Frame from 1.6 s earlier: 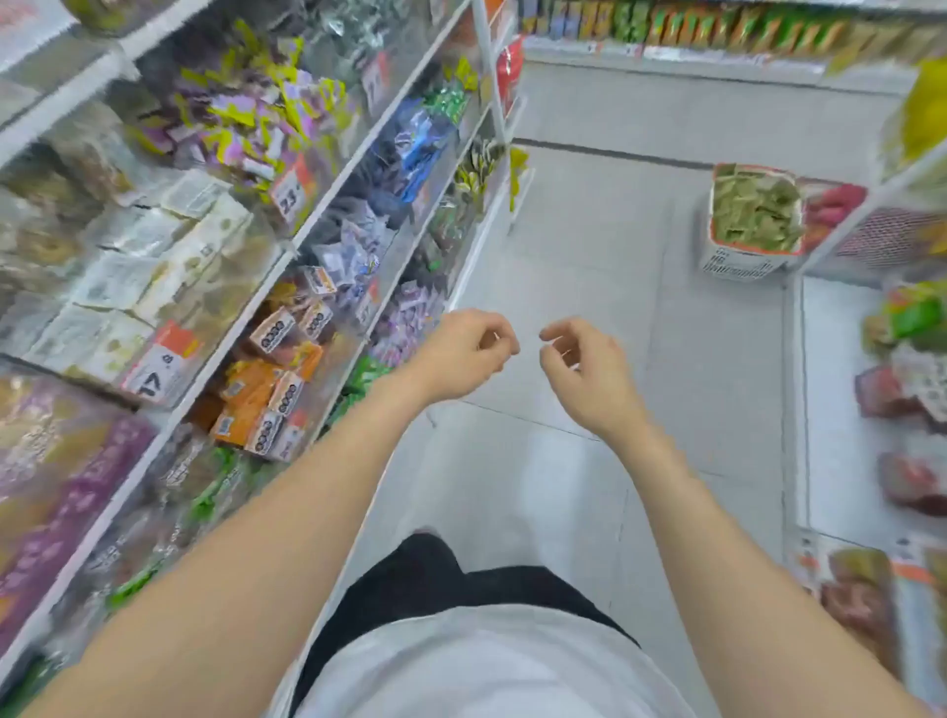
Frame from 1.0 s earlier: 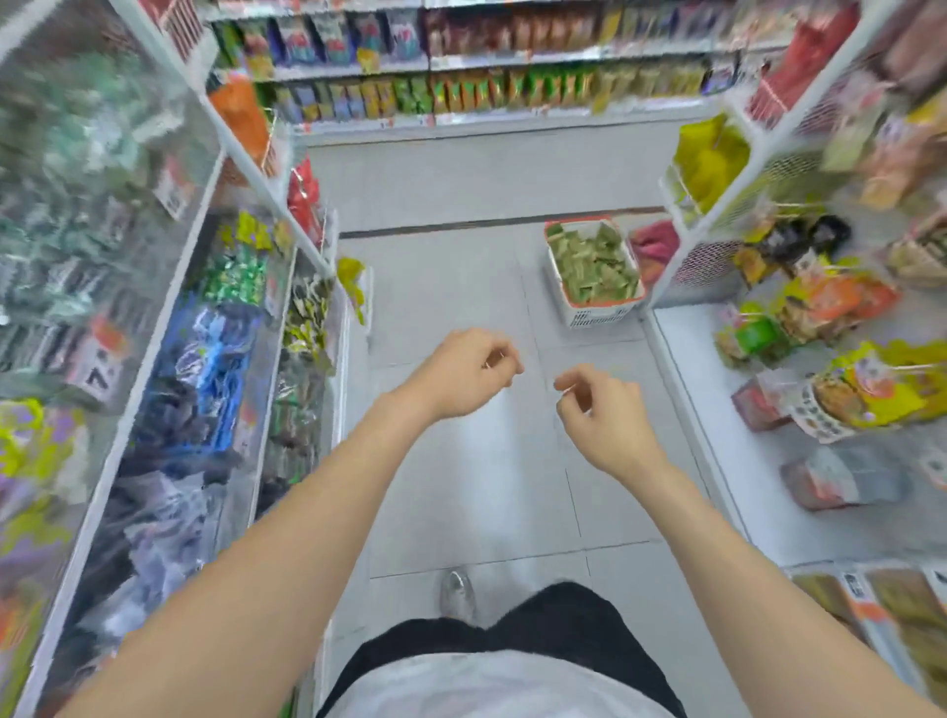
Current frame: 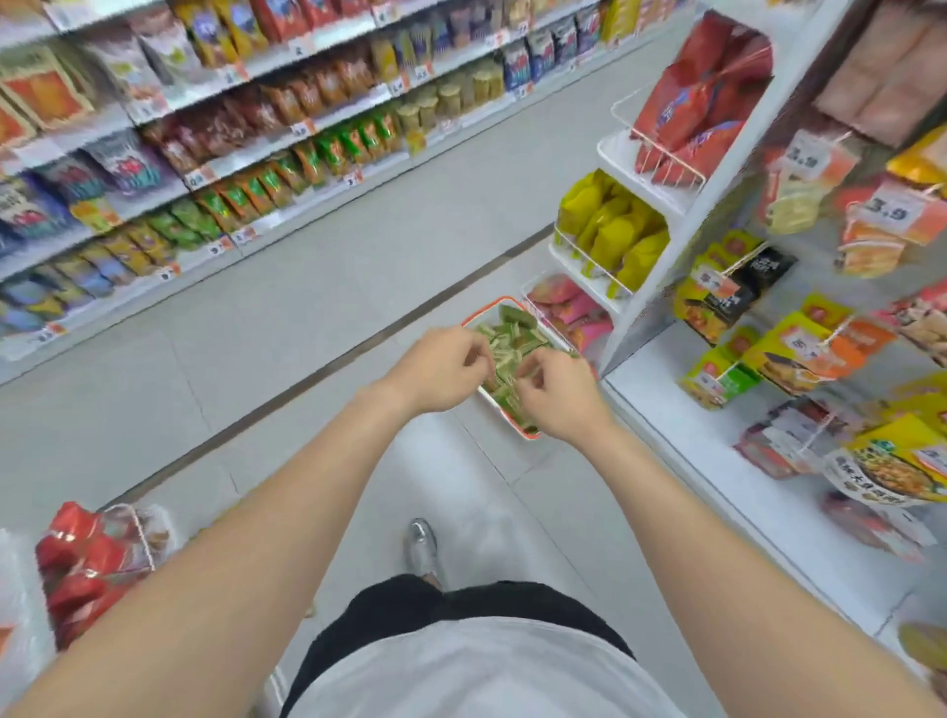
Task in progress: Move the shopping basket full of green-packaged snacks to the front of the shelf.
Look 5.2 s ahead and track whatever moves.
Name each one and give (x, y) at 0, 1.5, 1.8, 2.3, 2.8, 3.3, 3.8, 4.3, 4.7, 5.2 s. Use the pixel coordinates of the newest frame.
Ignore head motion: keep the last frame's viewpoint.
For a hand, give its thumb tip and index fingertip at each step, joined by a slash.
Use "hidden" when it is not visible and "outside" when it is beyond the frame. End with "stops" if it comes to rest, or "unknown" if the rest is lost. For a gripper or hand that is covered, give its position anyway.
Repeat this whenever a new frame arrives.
white shopping basket with orange handles: (515, 363) (529, 367) (526, 356) (519, 366) (519, 364) (521, 352) (528, 352) (584, 431) (730, 664) outside
left hand: (480, 363)/(489, 376) (472, 324)/(471, 316) (484, 311)/(482, 305) (535, 354)/(537, 355) (533, 356)/(538, 355) (516, 343)/(529, 350) (547, 337)/(546, 352) (646, 413)/(637, 436) (882, 717)/outside outside
right hand: (527, 384)/(517, 383) (489, 335)/(488, 336) (493, 336)/(492, 338) (540, 393)/(554, 403) (549, 399)/(564, 412) (501, 351)/(501, 347) (541, 356)/(523, 350) (617, 444)/(577, 422) outside/(730, 649) outside

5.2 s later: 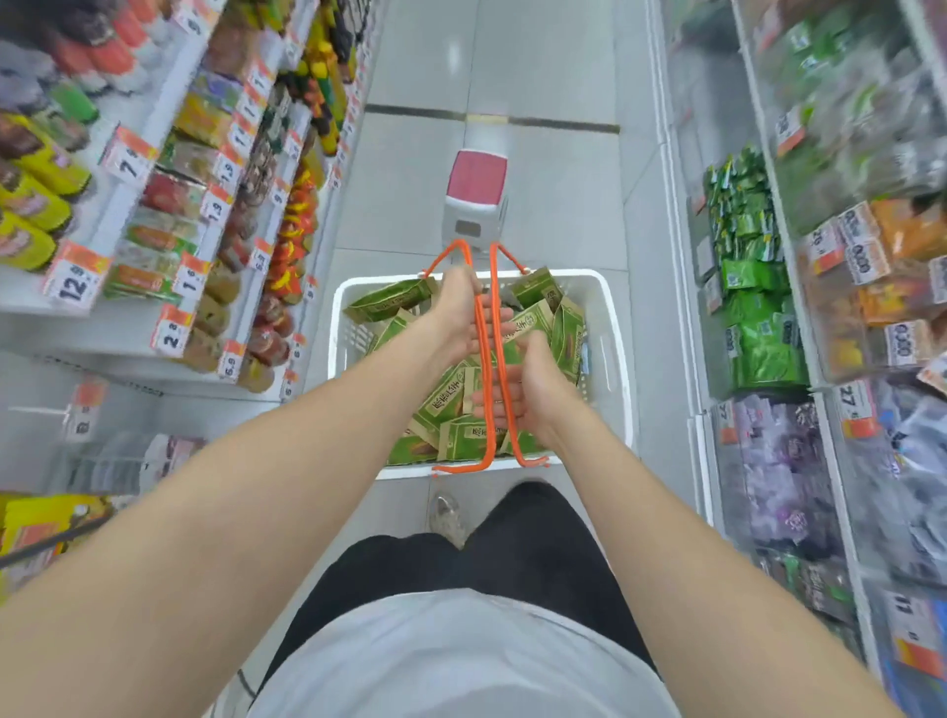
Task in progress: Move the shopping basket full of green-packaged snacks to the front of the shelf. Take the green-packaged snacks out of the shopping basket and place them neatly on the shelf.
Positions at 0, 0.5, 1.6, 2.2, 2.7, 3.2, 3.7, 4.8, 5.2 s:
white shopping basket with orange handles: (481, 373) (535, 220) (601, 118) (593, 126) (575, 171) (580, 194) stops
left hand: (481, 292)/(508, 308) (556, 73)/(577, 95) outside (670, 26)/(652, 40) (621, 103)/(615, 102) (618, 110)/(625, 112) (603, 94)/(599, 96) (623, 145)/(624, 151) (609, 136)/(607, 138)
right hand: (526, 336)/(480, 386) (588, 104)/(532, 154) outside (648, 34)/(621, 34) (599, 95)/(591, 100) (592, 139)/(607, 163) (593, 115)/(600, 127) (610, 160)/(615, 151) (604, 151)/(605, 155)

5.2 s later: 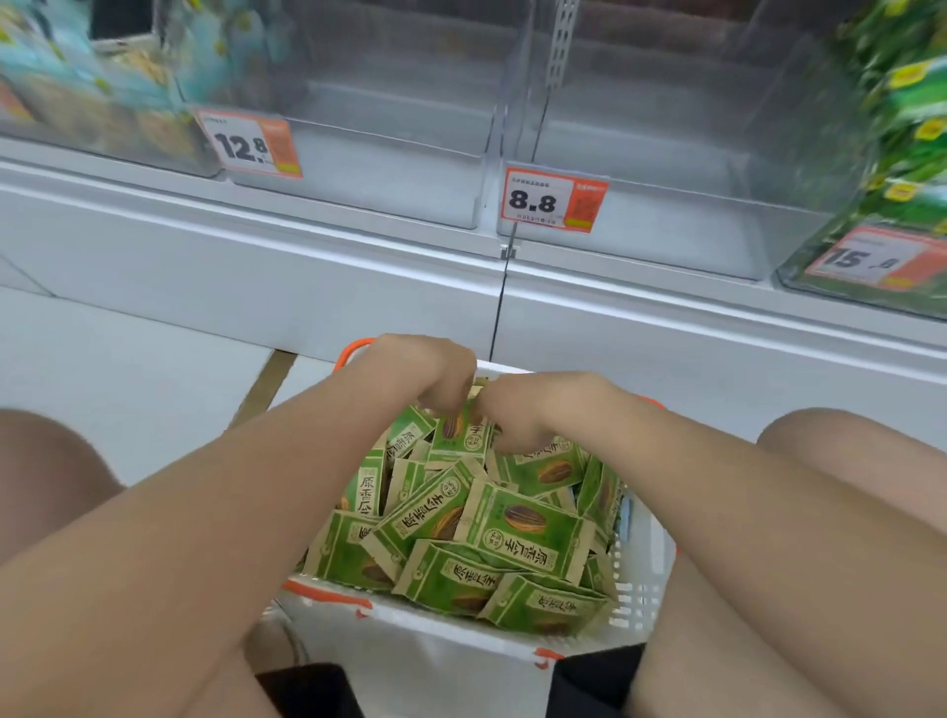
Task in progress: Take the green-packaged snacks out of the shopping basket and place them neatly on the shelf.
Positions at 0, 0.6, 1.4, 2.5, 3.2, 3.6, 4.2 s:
green sunflower seed packet: (422, 515) (422, 515) (406, 345) (357, 135) (325, 43) (329, 25) (321, 18)
left hand: (444, 402)/(442, 409) (407, 475)/(414, 464) (398, 332)/(398, 302) (313, 59)/(326, 119) (282, 94)/(255, 122) (287, 96)/(252, 119) (285, 94)/(258, 125)
right hand: (501, 435)/(488, 427) (453, 471)/(459, 462) (416, 297)/(414, 303) (346, 48)/(360, 121) (324, 42)/(344, 34) (341, 32)/(369, 1) (345, 74)/(339, 48)

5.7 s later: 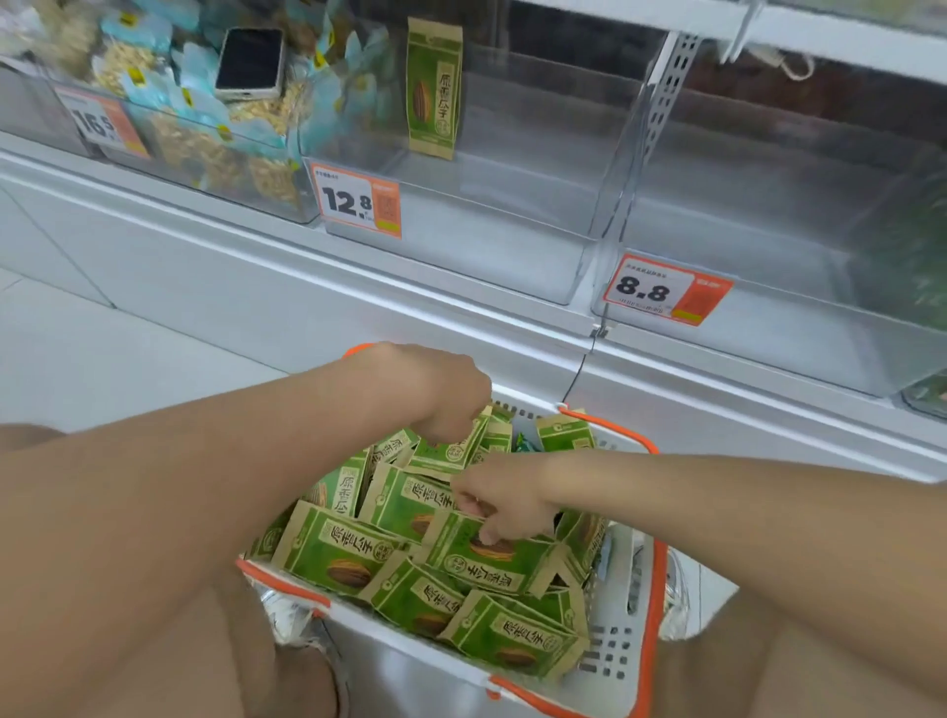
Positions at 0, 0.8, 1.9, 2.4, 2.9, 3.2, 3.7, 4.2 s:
green sunflower seed packet: (493, 557) (476, 213) (447, 97) (432, 102) stops
left hand: (454, 411)/(432, 425) (482, 286)/(481, 273) (376, 114)/(387, 128) (407, 145)/(374, 201) (407, 149)/(378, 209) (406, 148)/(377, 208) (403, 151)/(383, 196) (415, 328)/(397, 323)
right hand: (482, 534)/(480, 513) (530, 131)/(529, 153) (467, 70)/(470, 103) (441, 85)/(464, 85) (441, 84)/(480, 73) (438, 86)/(457, 114) (437, 101)/(442, 128) (432, 292)/(455, 295)

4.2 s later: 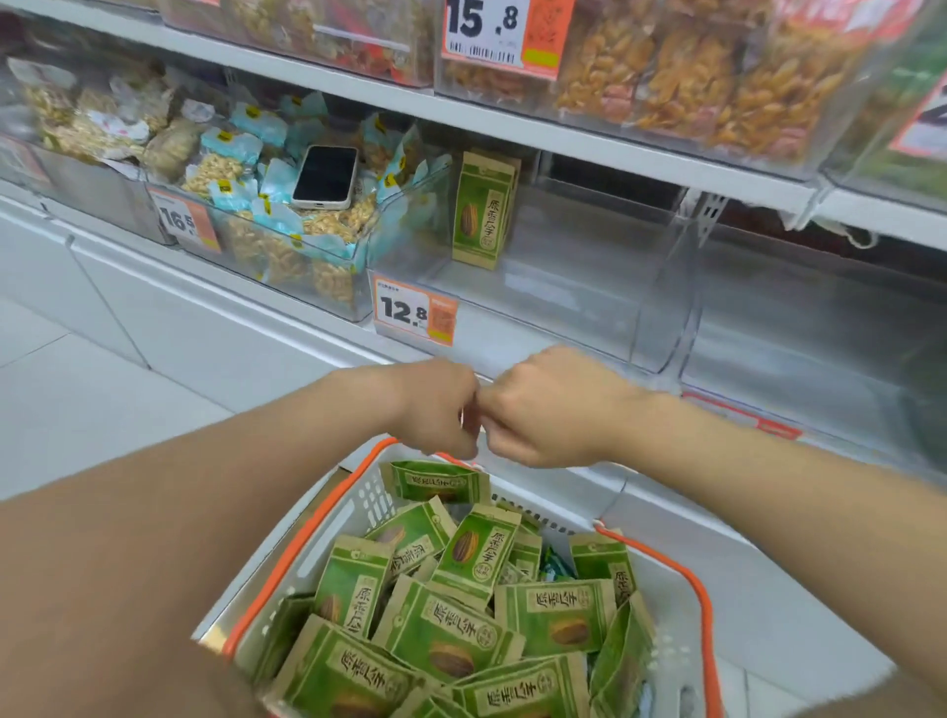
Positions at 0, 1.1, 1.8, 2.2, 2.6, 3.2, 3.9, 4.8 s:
green sunflower seed packet: (479, 552) (509, 532) (519, 417) (544, 359) (546, 309) (521, 228) (476, 214) (472, 216)
left hand: (462, 446)/(446, 443) (459, 519)/(488, 528) (520, 357)/(521, 402) (551, 340)/(566, 351) (558, 397)/(562, 313) (434, 266)/(435, 283) (446, 271)/(416, 292) (446, 269)/(416, 289)
right hand: (487, 417)/(506, 416) (585, 505)/(584, 514) (546, 397)/(565, 395) (594, 282)/(596, 338) (589, 250)/(593, 302) (532, 207)/(541, 243) (494, 205)/(527, 194) (499, 219)/(497, 220)

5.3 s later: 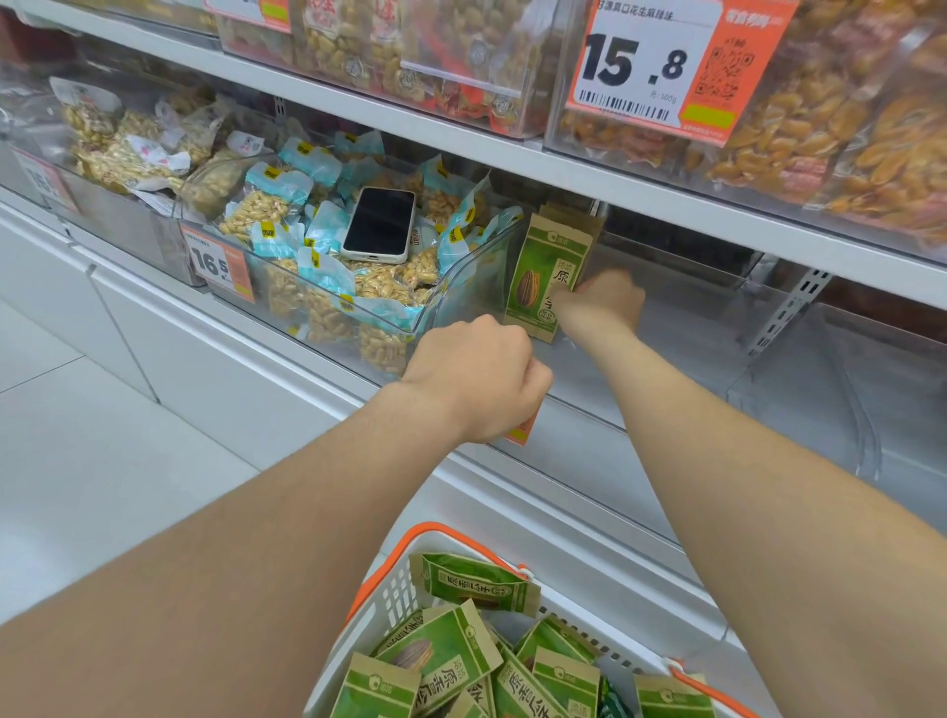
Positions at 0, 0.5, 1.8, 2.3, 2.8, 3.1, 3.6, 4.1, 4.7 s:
green sunflower seed packet: hidden hidden outside (582, 548) (632, 441) (610, 390) (572, 310) (542, 281) (537, 284)
left hand: (532, 352)/(496, 377) (538, 335)/(522, 338) outside (644, 502)/(576, 461) (669, 439)/(642, 435) (602, 347)/(584, 413) (493, 359)/(493, 364) (506, 349)/(499, 362) (524, 365)/(509, 360)
right hand: (558, 281)/(576, 292) (574, 306)/(568, 325) outside (634, 543)/(626, 559) (731, 420)/(676, 441) (666, 367)/(641, 409) (590, 299)/(599, 294) (555, 278)/(565, 294) (561, 319)/(572, 329)

